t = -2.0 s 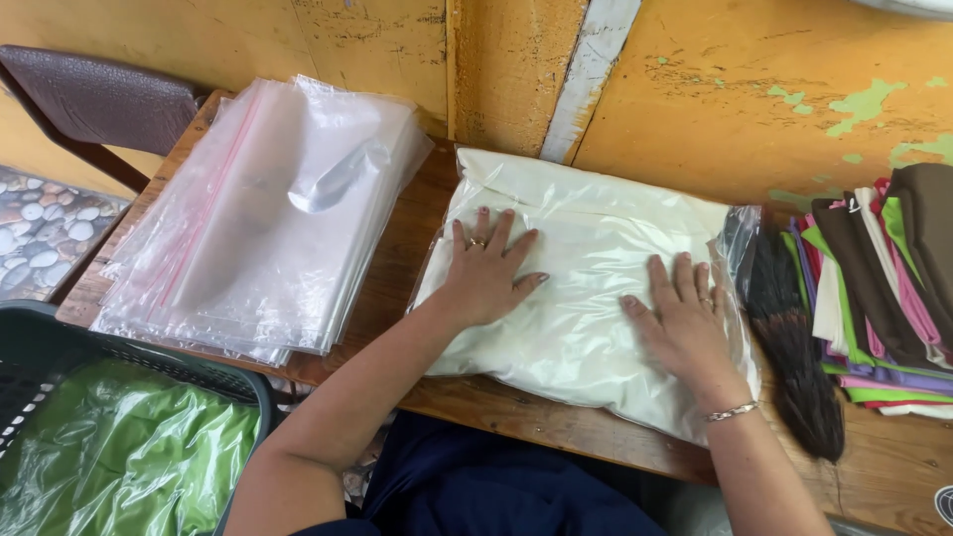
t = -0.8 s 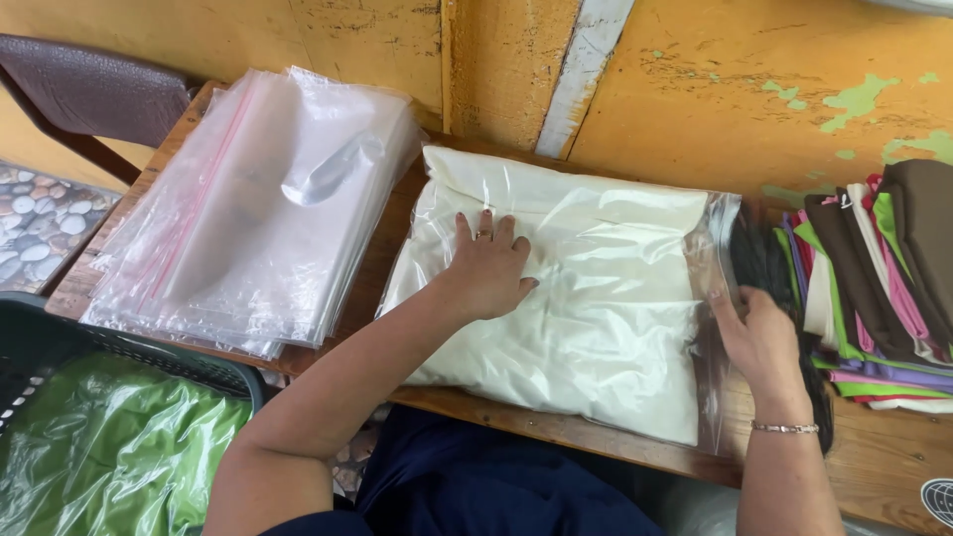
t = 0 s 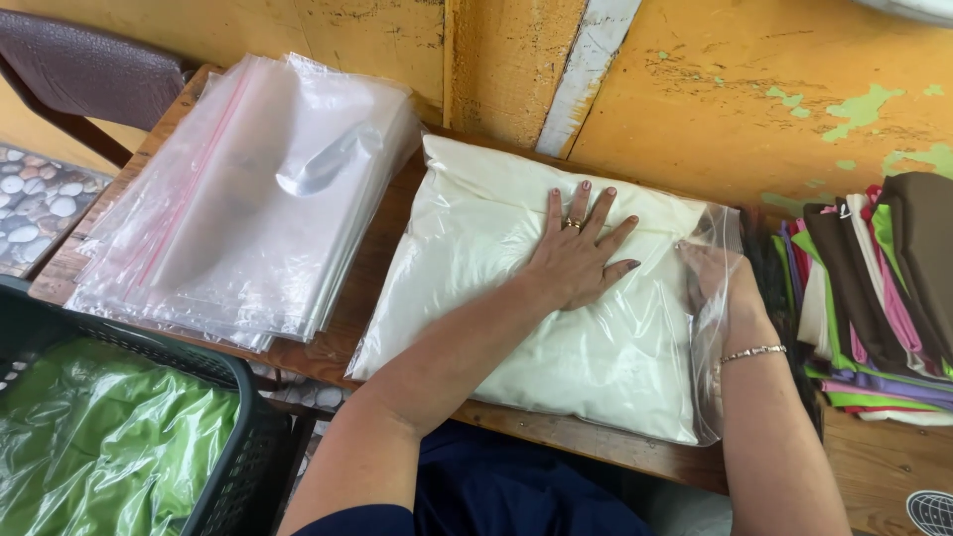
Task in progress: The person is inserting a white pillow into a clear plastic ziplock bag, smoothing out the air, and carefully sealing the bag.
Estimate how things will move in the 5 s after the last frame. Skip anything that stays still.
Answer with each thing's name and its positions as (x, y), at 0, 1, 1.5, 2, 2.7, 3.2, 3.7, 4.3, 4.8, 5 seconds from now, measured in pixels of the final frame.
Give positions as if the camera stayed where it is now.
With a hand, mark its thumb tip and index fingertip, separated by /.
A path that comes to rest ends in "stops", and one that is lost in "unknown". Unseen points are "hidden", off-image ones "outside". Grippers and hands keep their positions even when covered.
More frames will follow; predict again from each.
white pillow in clear ziplock bag: (551, 286) (551, 282) (549, 285) (554, 285) (560, 280) (566, 300) (561, 292) (558, 295) stops
left hand: (635, 261)/(634, 221) (635, 271)/(636, 223) (602, 237)/(610, 196) (568, 297)/(554, 243) (568, 279)/(559, 235) (575, 255)/(561, 209) (567, 253)/(557, 211) (567, 248)/(556, 210) (570, 248)/(558, 209) (546, 229)/(535, 203)
right hand: (686, 248)/(693, 250) (726, 226)/(729, 233) (597, 276)/(618, 244) (570, 302)/(596, 268) (570, 290)/(598, 255) (611, 277)/(635, 236) (590, 269)/(622, 237) (589, 260)/(620, 230) (591, 263)/(622, 232) (619, 285)/(663, 250)

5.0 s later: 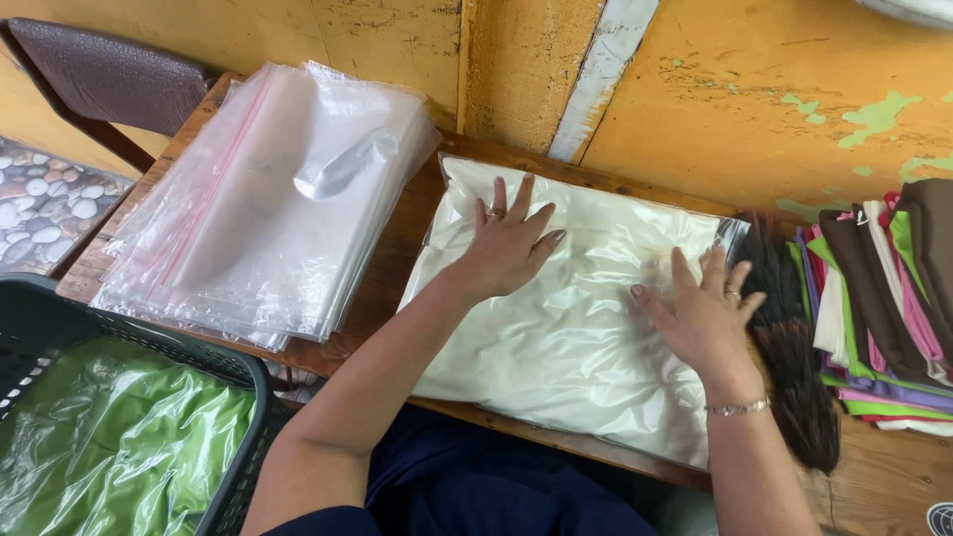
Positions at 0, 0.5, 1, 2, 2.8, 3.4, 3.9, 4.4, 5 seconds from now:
white pillow in clear ziplock bag: (572, 305) (572, 292) (577, 291) (587, 278) (578, 292) (556, 317) stops
left hand: (561, 233)/(550, 208) (564, 300)/(555, 249) (569, 306)/(560, 253) (545, 210)/(530, 176) (589, 284)/(567, 235) (671, 317)/(669, 258) (665, 330)/(669, 269) stops
right hand: (634, 290)/(678, 256) (563, 325)/(595, 278) (577, 341)/(610, 294) (599, 247)/(628, 217) (717, 306)/(733, 333) (764, 326)/(699, 332) (783, 259)/(728, 258) (727, 257)/(755, 240) (732, 300)/(719, 306)

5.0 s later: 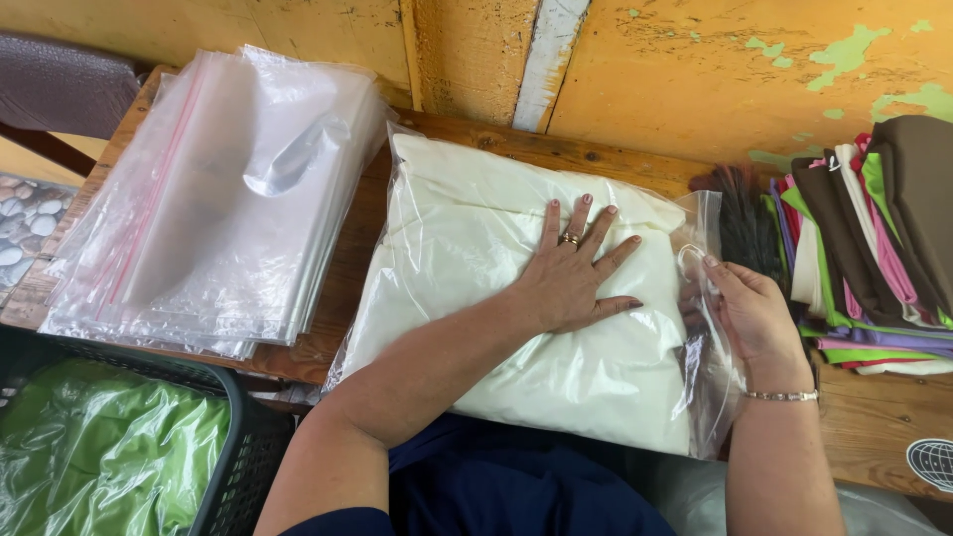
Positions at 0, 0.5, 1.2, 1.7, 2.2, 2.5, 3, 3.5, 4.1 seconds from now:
white pillow in clear ziplock bag: (530, 289) (531, 289) (533, 288) (530, 281) (537, 283) (549, 266) (548, 266) (549, 284) (606, 199)
left hand: (638, 301)/(639, 237) (637, 303)/(637, 240) (620, 271)/(631, 232) (606, 256)/(613, 216) (549, 214)/(538, 177) (539, 204)/(525, 164) (536, 211)/(523, 172) (547, 214)/(532, 180) (581, 185)/(556, 104)
right hand: (707, 261)/(694, 268) (714, 299)/(712, 298) (585, 324)/(623, 274) (573, 308)/(613, 263) (575, 235)/(600, 196) (554, 230)/(574, 191) (558, 242)/(576, 199) (589, 210)/(610, 167) (663, 144)/(676, 140)

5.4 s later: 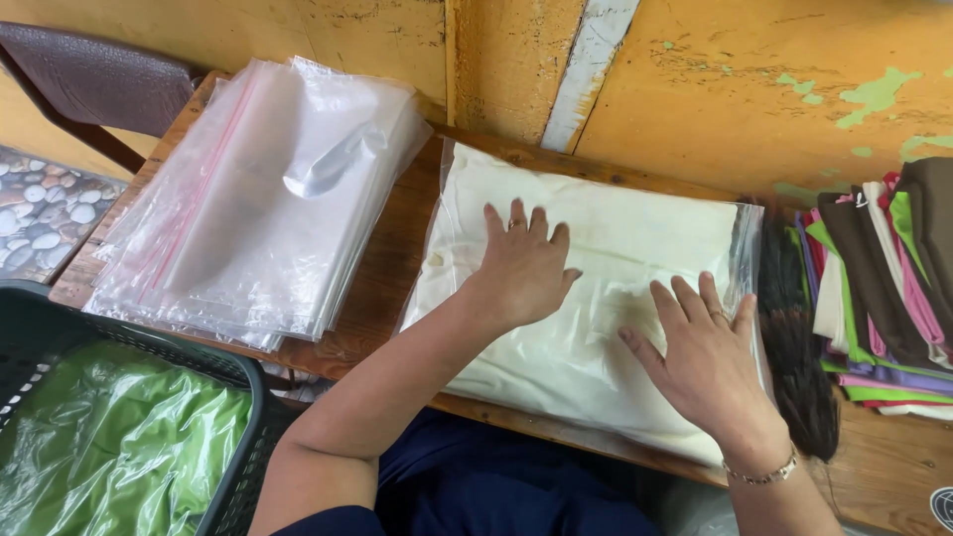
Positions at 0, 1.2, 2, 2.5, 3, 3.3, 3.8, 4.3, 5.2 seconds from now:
white pillow in clear ziplock bag: (581, 298) (576, 291) (577, 290) (552, 286) (578, 291) (560, 287) (565, 285) (574, 289) (580, 294)
left hand: (573, 272)/(559, 230) (592, 236)/(571, 187) (606, 246)/(588, 193) (617, 246)/(606, 189) (613, 246)/(604, 185) (619, 255)/(612, 195) (613, 247)/(596, 189) (615, 262)/(599, 200) (615, 267)/(602, 202)
right hand: (619, 326)/(654, 288) (722, 249)/(739, 270) (688, 260)/(702, 265) (645, 254)/(652, 253) (685, 239)/(705, 227) (619, 229)/(646, 208) (651, 215)/(655, 202) (716, 236)/(717, 238) (769, 233)/(788, 284)

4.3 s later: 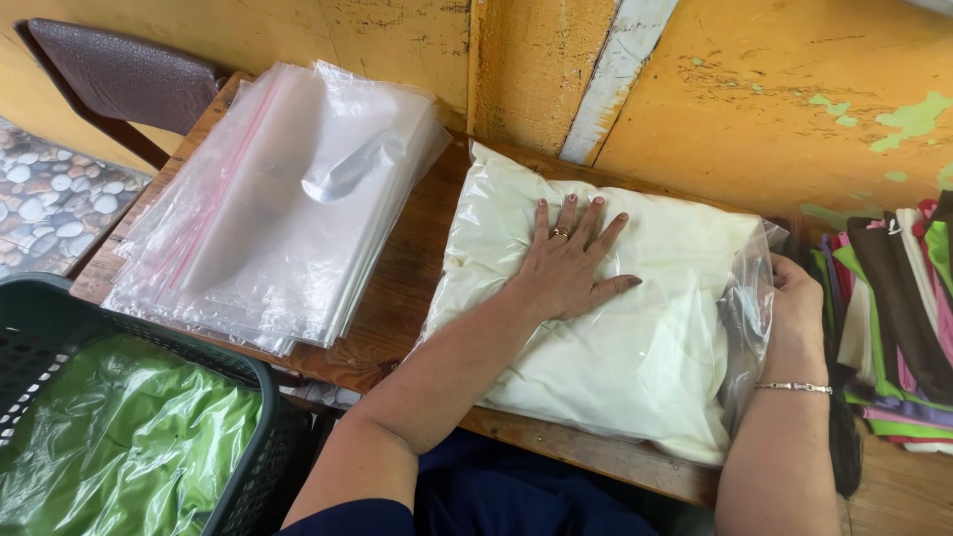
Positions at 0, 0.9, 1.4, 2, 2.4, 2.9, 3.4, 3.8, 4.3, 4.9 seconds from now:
left hand: (638, 279)/(623, 214) (638, 284)/(625, 216) (640, 284)/(623, 216) (640, 284)/(623, 217) (642, 288)/(634, 221) (637, 274)/(634, 222) (625, 266)/(627, 222) (622, 289)/(622, 245) (623, 286)/(622, 245) (587, 235)/(580, 195)
right hand: (743, 256)/(744, 257) (800, 255)/(818, 309) (786, 252)/(765, 249) (814, 242)/(798, 238) (731, 245)/(730, 241) (629, 297)/(658, 256) (611, 297)/(644, 256) (607, 323)/(640, 280) (608, 318)/(642, 280) (627, 237)/(661, 213)

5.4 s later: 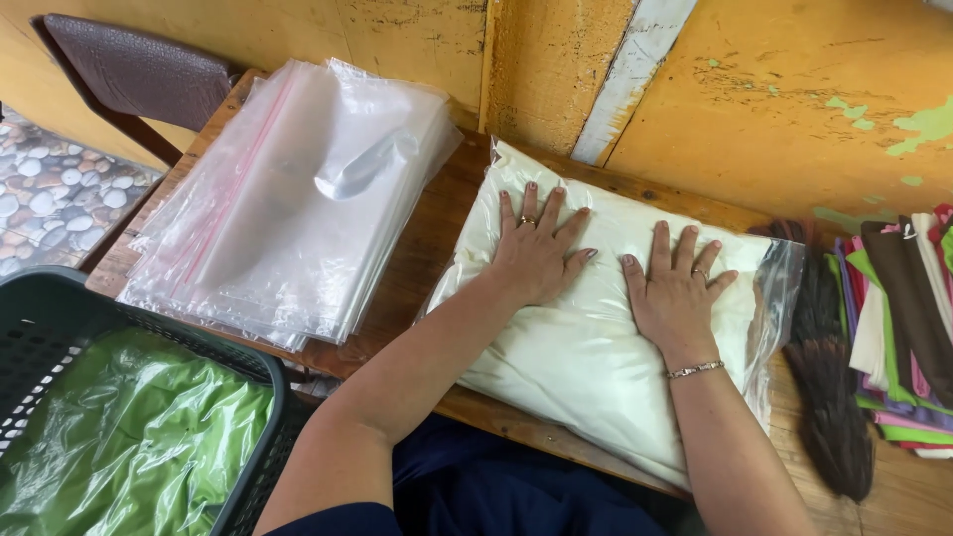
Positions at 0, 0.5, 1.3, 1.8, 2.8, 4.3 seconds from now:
white pillow in clear ziplock bag: (605, 310) (601, 311) (598, 309) (599, 306) (608, 312) (553, 326)
left hand: (592, 250)/(585, 212) (594, 249)/(586, 212) (567, 306)/(572, 255) (565, 314)/(571, 261) (582, 305)/(591, 267) (669, 309)/(671, 266)
right hand: (627, 255)/(664, 228) (627, 252)/(660, 225) (598, 330)/(628, 285) (600, 336)/(628, 291) (584, 322)/(609, 279) (698, 306)/(728, 295)

